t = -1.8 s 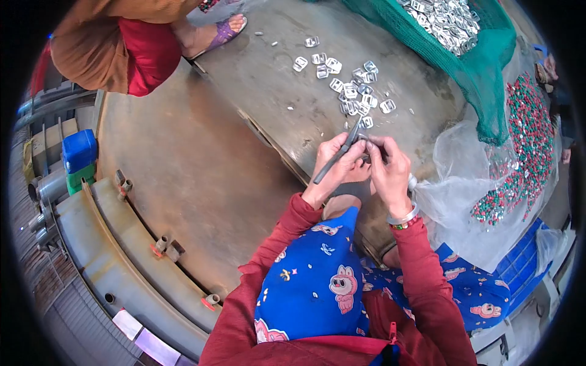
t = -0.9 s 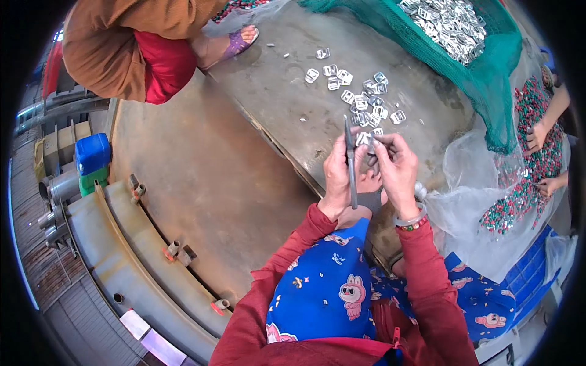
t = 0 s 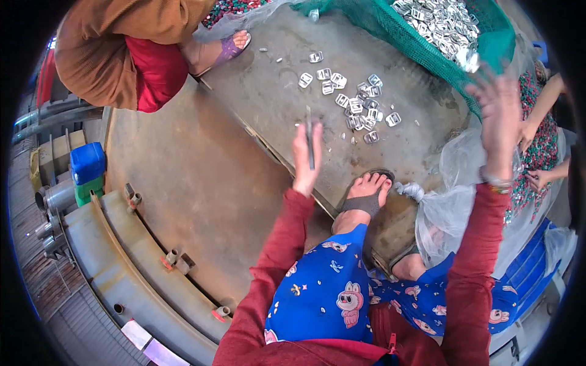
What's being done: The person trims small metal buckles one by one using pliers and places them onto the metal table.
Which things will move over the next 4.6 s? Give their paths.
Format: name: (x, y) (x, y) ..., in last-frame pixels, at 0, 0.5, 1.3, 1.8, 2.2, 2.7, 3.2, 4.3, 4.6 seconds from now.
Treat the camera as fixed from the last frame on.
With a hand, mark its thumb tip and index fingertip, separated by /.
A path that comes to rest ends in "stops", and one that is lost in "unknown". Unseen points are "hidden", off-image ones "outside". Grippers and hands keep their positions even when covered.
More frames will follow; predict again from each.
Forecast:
dark metal pliers: (309, 137) (303, 90) (358, 154) (367, 179) (369, 180) (367, 176) (373, 177) (378, 179) (352, 156)
small silver metal buckle: (305, 81) (329, 105) (365, 148) (379, 153) (374, 151) (382, 152) (380, 153) (374, 155) (387, 150)
left hand: (318, 126)/(316, 124) (312, 94)/(303, 95) (367, 159)/(364, 147) (368, 172)/(361, 169) (365, 170)/(358, 170) (369, 166)/(359, 165) (373, 167)/(364, 164) (373, 175)/(367, 170) (368, 153)/(365, 146)
right hand: (500, 77)/(488, 66) (376, 136)/(370, 123) (373, 149)/(367, 142) (379, 159)/(379, 148) (376, 155)/(377, 149) (384, 153)/(380, 146) (380, 152)/(382, 140) (375, 159)/(373, 155) (389, 151)/(383, 144)

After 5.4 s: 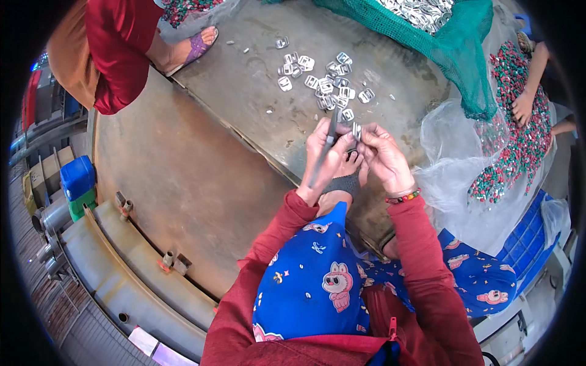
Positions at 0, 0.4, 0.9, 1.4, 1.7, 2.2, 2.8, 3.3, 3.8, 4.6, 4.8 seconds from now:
dark metal pliers: (329, 141) (323, 141) (320, 147) (329, 149) (324, 147) (325, 149) (322, 148) (321, 144) (327, 146) (316, 142) (315, 143)
small silver metal buckle: (356, 132) (360, 118) (341, 128) (350, 124) (351, 134) (348, 138) (349, 136) (349, 123) (343, 137) (341, 135) (330, 137)
left hand: (352, 135)/(350, 129) (349, 130)/(342, 117) (335, 134)/(333, 126) (345, 138)/(341, 134) (345, 140)/(344, 124) (338, 136)/(340, 126) (342, 140)/(338, 132) (341, 127)/(338, 120) (337, 135)/(341, 138) (328, 140)/(336, 133) (322, 139)/(328, 138)
right hand: (362, 129)/(362, 128) (367, 120)/(363, 117) (352, 128)/(351, 126) (358, 124)/(357, 124) (357, 131)/(355, 130) (354, 136)/(353, 135) (356, 135)/(355, 134) (353, 129)/(355, 118) (352, 142)/(347, 133) (349, 139)/(345, 131) (344, 146)/(336, 136)

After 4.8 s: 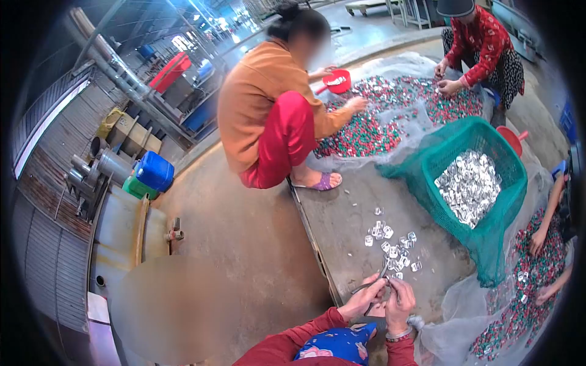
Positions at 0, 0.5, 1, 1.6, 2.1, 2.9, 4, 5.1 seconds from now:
dark metal pliers: (378, 282) (361, 266) outside (307, 313) (396, 259) (420, 266) (412, 278) (402, 278)
small silver metal buckle: (388, 281) (382, 263) outside (395, 318) (440, 260) (436, 258) (427, 270) (423, 270)
left hand: (383, 281)/(386, 282) (372, 264)/(379, 253) outside (373, 337)/(396, 309) (429, 256)/(425, 246) (430, 263)/(432, 257) (421, 275)/(425, 264) (413, 276)/(416, 264)
right hand: (394, 287)/(393, 280) (385, 270)/(384, 263) outside (408, 334)/(402, 274) (425, 275)/(429, 247) (441, 258)/(436, 255) (433, 266)/(431, 260) (428, 266)/(423, 265)

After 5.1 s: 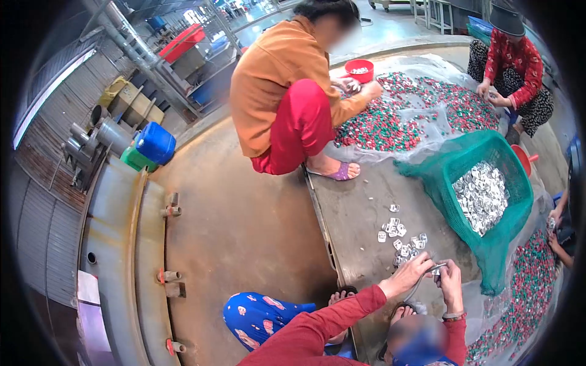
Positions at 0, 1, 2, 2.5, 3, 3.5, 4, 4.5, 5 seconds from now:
dark metal pliers: (419, 277) (423, 276) (422, 275) (424, 285) (424, 289) (413, 278) (409, 301) (408, 305) (414, 285)
small silver metal buckle: (437, 271) (439, 269) (434, 273) (436, 280) (436, 281) (433, 275) (421, 290) (419, 288) (432, 279)
left hand: (430, 276)/(433, 264) (429, 274)/(433, 264) (426, 275)/(427, 268) (426, 280)/(428, 275) (429, 283)/(427, 279) (425, 275)/(421, 273) (415, 295)/(410, 293) (414, 296)/(409, 294) (418, 283)/(414, 281)
right hand: (442, 268)/(437, 267) (442, 269)/(438, 268) (439, 274)/(434, 275) (440, 274)/(438, 278) (440, 279)/(437, 277) (437, 277)/(436, 272) (424, 291)/(420, 288) (421, 290)/(422, 283) (433, 282)/(436, 274)

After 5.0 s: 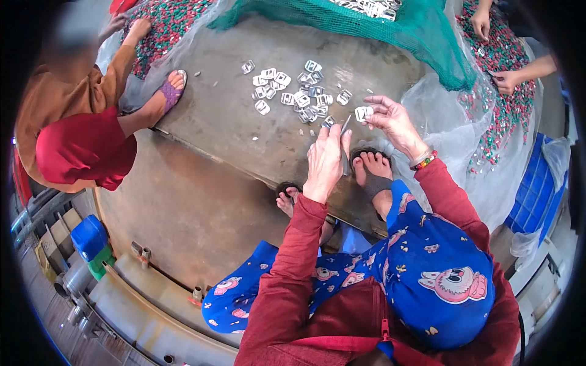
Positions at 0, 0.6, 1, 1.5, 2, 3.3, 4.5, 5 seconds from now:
dark metal pliers: (343, 139) (356, 141) (354, 149) (356, 147) (358, 140) (288, 138) (363, 145) (365, 145)
small silver metal buckle: (363, 113) (364, 115) (360, 126) (371, 117) (369, 112) hidden hidden hidden
left hand: (347, 134)/(340, 133) (359, 138)/(352, 137) (356, 138)/(350, 141) (359, 140)/(349, 142) (362, 139)/(353, 142) (291, 123)/(290, 134) (356, 138)/(348, 137) (355, 146)/(349, 135)
right hand: (368, 116)/(364, 103) (369, 121)/(362, 109) (362, 131)/(354, 121) (378, 119)/(368, 107) (375, 113)/(366, 106) (406, 26)/(404, 9) (361, 125)/(358, 118) (361, 125)/(355, 114)

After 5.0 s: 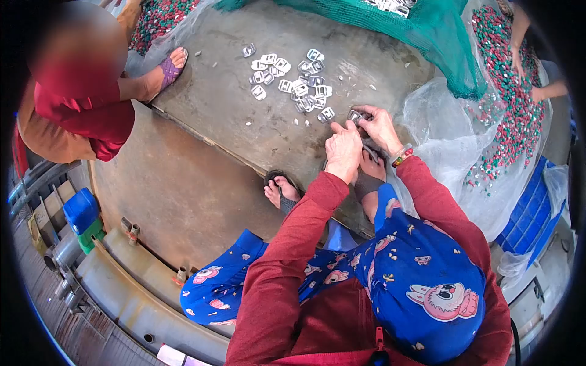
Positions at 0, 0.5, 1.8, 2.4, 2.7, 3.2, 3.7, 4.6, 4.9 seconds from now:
dark metal pliers: (362, 143) (362, 141) (314, 130) (317, 138) (321, 134) (316, 159) (317, 155) (313, 161) (314, 163)
small silver metal buckle: (355, 116) (358, 117) (335, 115) (336, 119) (346, 116) (335, 140) (334, 135) (333, 141) (333, 142)
left hand: (351, 143)/(346, 131) (352, 133)/(344, 131) (333, 118)/(338, 111) (328, 120)/(326, 109) (338, 121)/(337, 110) (329, 144)/(330, 143) (332, 138)/(327, 141) (331, 144)/(325, 145) (330, 144)/(324, 147)
right hand: (360, 121)/(355, 110) (361, 121)/(356, 113) (343, 122)/(335, 109) (344, 124)/(338, 112) (353, 118)/(346, 109) (343, 147)/(335, 130) (344, 141)/(332, 130) (344, 147)/(331, 136) (343, 147)/(328, 136)

